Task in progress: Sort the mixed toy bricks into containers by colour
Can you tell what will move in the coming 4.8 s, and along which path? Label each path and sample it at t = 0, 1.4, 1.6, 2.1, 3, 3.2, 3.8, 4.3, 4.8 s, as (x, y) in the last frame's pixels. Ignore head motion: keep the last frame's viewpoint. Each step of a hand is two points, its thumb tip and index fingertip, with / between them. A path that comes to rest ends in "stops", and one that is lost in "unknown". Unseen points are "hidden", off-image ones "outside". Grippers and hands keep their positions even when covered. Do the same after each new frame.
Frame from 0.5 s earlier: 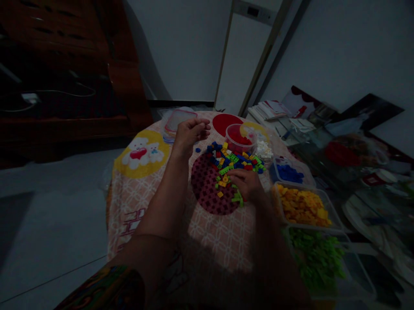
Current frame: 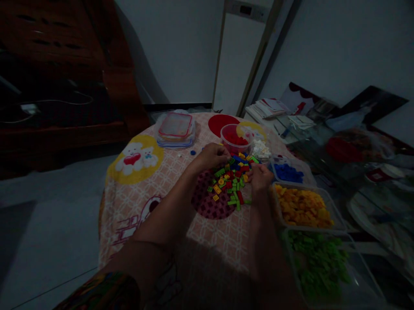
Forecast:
small red brick: hidden hidden hidden hidden hidden hidden (231, 171) (233, 147) hidden
left hand: (229, 159)/(228, 161) (227, 184)/(232, 183) (227, 186)/(231, 186) (229, 184)/(228, 182) (234, 154)/(234, 153) (230, 165)/(231, 167) (228, 176)/(232, 174) (233, 148)/(234, 145) (237, 155)/(240, 148)

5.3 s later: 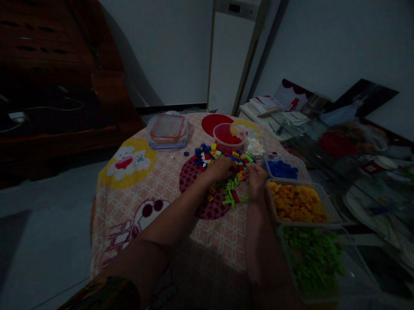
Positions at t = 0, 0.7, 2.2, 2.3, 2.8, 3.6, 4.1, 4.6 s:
small red brick: hidden hidden hidden hidden (217, 170) (220, 149) hidden hidden
left hand: (231, 173)/(236, 173) (230, 166)/(236, 166) (212, 171)/(214, 173) (210, 170)/(213, 172) (212, 174)/(217, 171) (223, 150)/(221, 147) (223, 148)/(223, 143) (213, 174)/(217, 174)

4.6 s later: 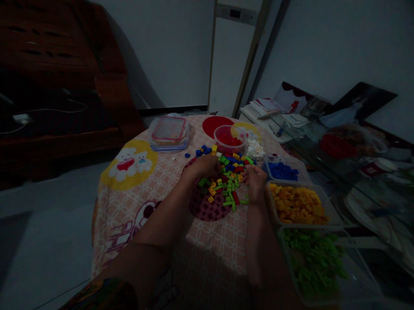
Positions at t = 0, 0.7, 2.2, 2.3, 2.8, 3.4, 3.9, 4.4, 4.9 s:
small red brick: hidden hidden hidden hidden (219, 173) (224, 151) hidden hidden hidden
left hand: (214, 176)/(217, 175) (217, 170)/(220, 169) (214, 172)/(216, 174) (214, 175)/(216, 175) (215, 177)/(217, 177) (224, 149)/(223, 146) (226, 153)/(226, 150) (218, 175)/(223, 177) (220, 174)/(223, 175)

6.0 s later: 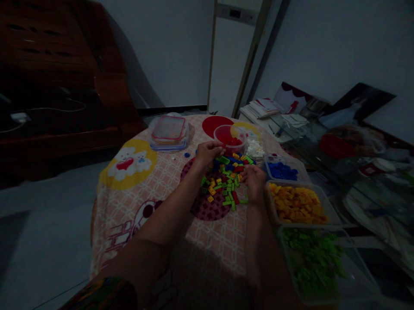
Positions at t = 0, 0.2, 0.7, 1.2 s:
left hand: (225, 148)/(223, 146) (228, 147)/(226, 141) (230, 161)/(235, 158) (233, 168)/(235, 168)

